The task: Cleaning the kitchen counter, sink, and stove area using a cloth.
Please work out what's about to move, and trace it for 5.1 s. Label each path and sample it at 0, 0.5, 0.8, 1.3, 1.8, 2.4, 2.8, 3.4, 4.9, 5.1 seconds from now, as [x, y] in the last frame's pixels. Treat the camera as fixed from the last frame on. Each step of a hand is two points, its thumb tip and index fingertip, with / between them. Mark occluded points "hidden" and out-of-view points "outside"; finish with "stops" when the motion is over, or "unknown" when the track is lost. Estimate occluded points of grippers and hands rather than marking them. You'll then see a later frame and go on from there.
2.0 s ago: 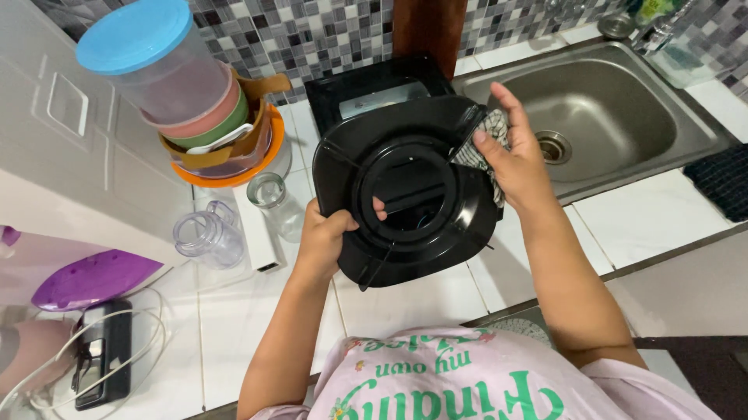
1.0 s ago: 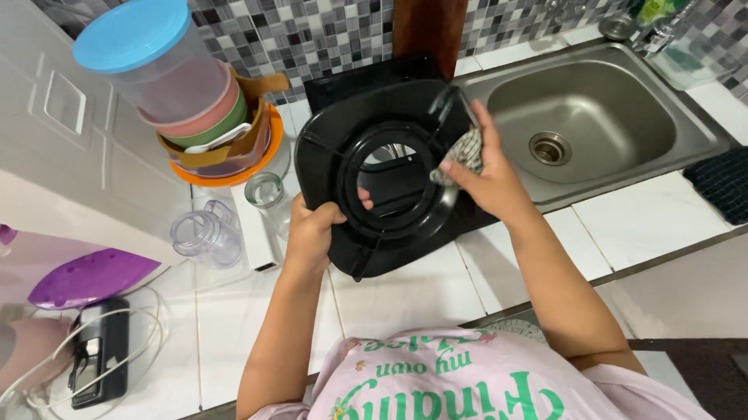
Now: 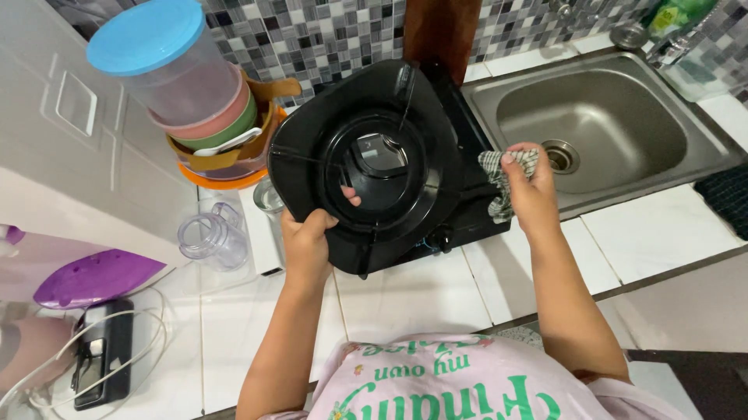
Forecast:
black stove pan support: [368, 169] [402, 161] [397, 161] [402, 147] [388, 132] [337, 146] [282, 130] [253, 140] [189, 176] [181, 181]
checkered cloth: [505, 175] [431, 155] [413, 199] [412, 201] [428, 196] [482, 147] [395, 183] [455, 92] [333, 74] [328, 103]
left hand: [330, 221]/[341, 189] [375, 220]/[383, 191] [368, 221]/[375, 193] [376, 208]/[382, 180] [368, 194]/[369, 160] [323, 222]/[318, 184] [281, 219]/[264, 177] [256, 223]/[239, 183] [204, 257]/[175, 214] [201, 261]/[172, 224]
right hand: [499, 162]/[504, 159] [443, 168]/[439, 147] [416, 221]/[403, 195] [428, 222]/[421, 195] [431, 216]/[432, 186] [489, 158]/[487, 139] [409, 200]/[403, 171] [458, 108]/[467, 85] [331, 95]/[335, 69] [327, 122]/[329, 93]

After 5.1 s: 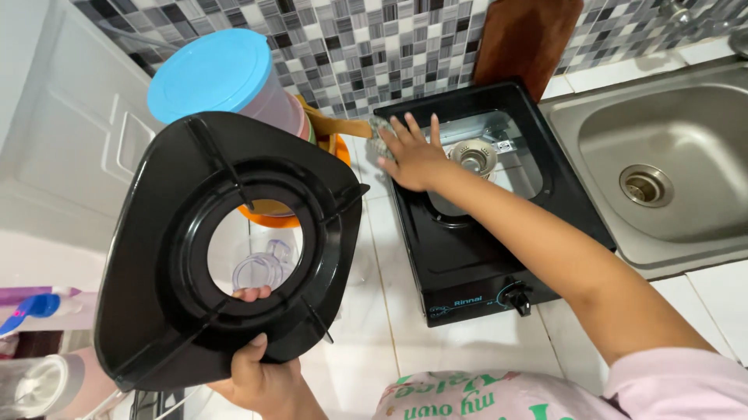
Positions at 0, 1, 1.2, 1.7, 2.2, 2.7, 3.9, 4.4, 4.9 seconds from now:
black stove pan support: [240, 250] [298, 237] [333, 234] [363, 240] [390, 239] [386, 243] [297, 264] [271, 280] [281, 290]
checkered cloth: [381, 140] [392, 234] [423, 256] [538, 201] [580, 219] [549, 273] [518, 226] [406, 295] [401, 221]
left hand: [259, 341]/[229, 298] [297, 333]/[290, 299] [326, 328]/[327, 298] [355, 339]/[360, 302] [376, 342]/[380, 309] [377, 346]/[375, 307] [300, 375]/[279, 326] [280, 388]/[253, 342] [287, 393]/[277, 352]
right hand: [380, 161]/[383, 129] [395, 256]/[392, 218] [438, 283]/[430, 243] [527, 229]/[550, 195] [591, 242]/[592, 218] [550, 300]/[556, 275] [521, 240]/[520, 215] [420, 322]/[397, 309] [408, 231]/[404, 205]

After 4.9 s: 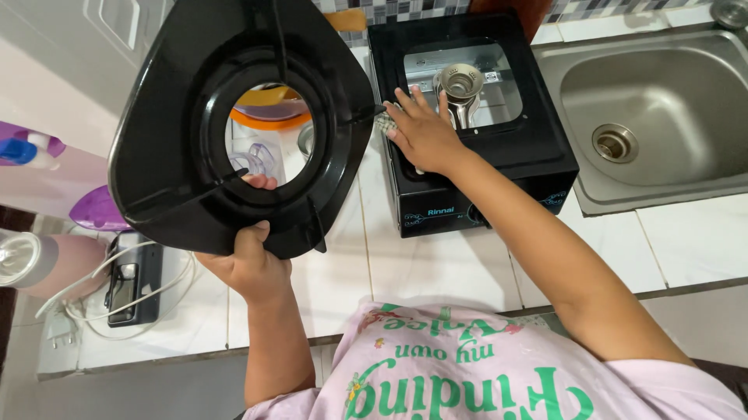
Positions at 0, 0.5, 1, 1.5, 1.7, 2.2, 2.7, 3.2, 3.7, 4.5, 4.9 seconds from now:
black stove pan support: [255, 128] [258, 122] [283, 111] [305, 102] [317, 101] [324, 69] [327, 74] [313, 86] [335, 85] [330, 88] [293, 83]
checkered cloth: [386, 121] [437, 128] [472, 131] [501, 150] [535, 120] [543, 119] [537, 74] [532, 56] [563, 149] [549, 131] [447, 147]
left hand: [259, 231]/[250, 189] [263, 226]/[246, 182] [279, 216]/[258, 167] [295, 205]/[279, 154] [306, 201]/[301, 158] [312, 166]/[313, 130] [316, 165]/[303, 119] [315, 174]/[285, 127] [329, 174]/[320, 136] [317, 179]/[294, 125] [287, 184]/[272, 139]
right hand: [391, 131]/[389, 106] [439, 137]/[443, 107] [473, 145]/[477, 114] [503, 170]/[503, 138] [534, 135]/[544, 104] [541, 134]/[551, 103] [531, 54]/[527, 55] [533, 44]/[511, 66] [569, 140]/[547, 143] [547, 141]/[559, 119] [447, 167]/[445, 139]

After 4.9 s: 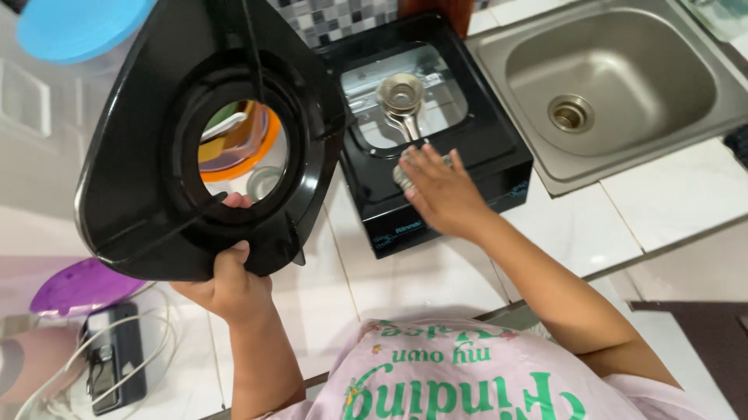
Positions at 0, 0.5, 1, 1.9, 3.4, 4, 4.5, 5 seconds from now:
black stove pan support: [228, 146] [140, 203] [114, 213] [142, 167] [204, 137] [259, 111] [195, 135] [206, 135]
checkered cloth: [407, 170] [363, 210] [311, 106] [308, 79] [436, 43] [402, 162] [432, 84] [417, 78]
left hand: [238, 249]/[214, 206] [173, 311]/[140, 271] [143, 303]/[89, 269] [162, 259]/[124, 220] [206, 226]/[179, 178] [252, 206]/[242, 162] [200, 237]/[175, 186] [205, 234]/[188, 187]
right hand: [410, 191]/[404, 162] [346, 229]/[348, 225] [295, 114]/[290, 101] [291, 90]/[294, 62] [431, 55]/[440, 29] [399, 190]/[399, 162] [428, 84]/[433, 81] [411, 84]/[409, 74]

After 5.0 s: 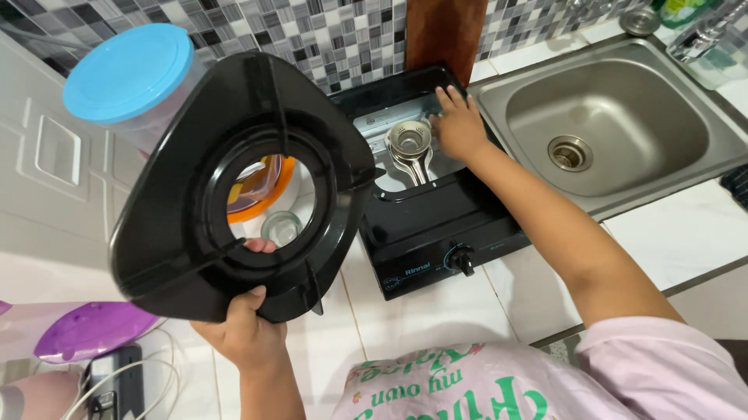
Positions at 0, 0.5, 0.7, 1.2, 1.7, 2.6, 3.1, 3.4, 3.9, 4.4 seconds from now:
black stove pan support: [257, 195] [286, 192] [294, 187] [321, 192] [357, 166] [462, 147] [423, 119] stops
checkered cloth: [434, 121] [491, 164] [473, 166] [436, 237] [470, 241] [513, 272] stops
left hand: [255, 297]/[239, 249] [279, 295]/[268, 248] [289, 291]/[280, 247] [311, 289]/[305, 246] [343, 257]/[333, 210] [445, 224]/[433, 188] [383, 154]/[371, 171] [392, 152]/[376, 172] [395, 148]/[374, 166] [402, 150]/[382, 162]
right hand: [434, 129]/[431, 120] [493, 141]/[483, 144] [478, 169]/[480, 149] [440, 237]/[431, 224] [484, 256]/[485, 225] [527, 181]/[529, 155] [474, 103]/[475, 97] [462, 108]/[477, 95] [454, 105]/[467, 86] [469, 93]/[474, 86]

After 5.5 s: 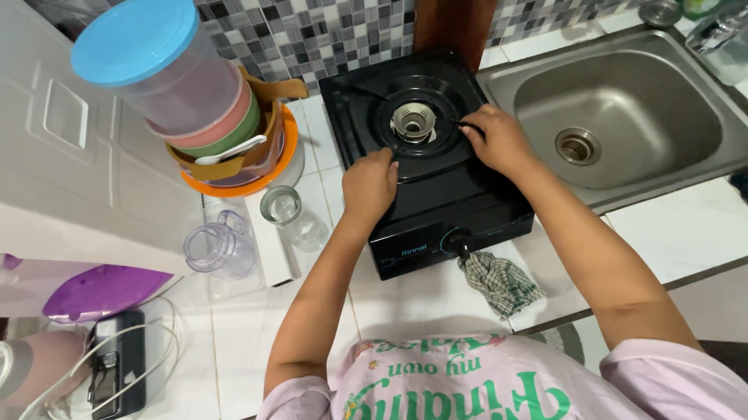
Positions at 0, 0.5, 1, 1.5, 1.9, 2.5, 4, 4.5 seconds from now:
black stove pan support: [414, 120] [414, 119] [396, 139] stops
checkered cloth: [500, 282] [500, 282] [500, 282] [469, 270] [471, 213] [382, 265] [220, 409] [220, 409]
clear glass bottle: [293, 218] [293, 218] [293, 218] [293, 218] [251, 202] [256, 291] [118, 315] [125, 311]
left hand: [396, 165]/[389, 162] [392, 164]/[382, 163] [391, 193]/[376, 170] [288, 274]/[258, 262] [269, 229]/[192, 198] [234, 341]/[149, 313] [23, 393]/outside [34, 384]/outside
right hand: [465, 130]/[465, 123] [463, 131]/[462, 123] [486, 166]/[489, 132] [470, 297]/[467, 269] [464, 223]/[473, 211] [327, 280]/[314, 268] [121, 352]/[127, 334] [118, 334]/[123, 307]

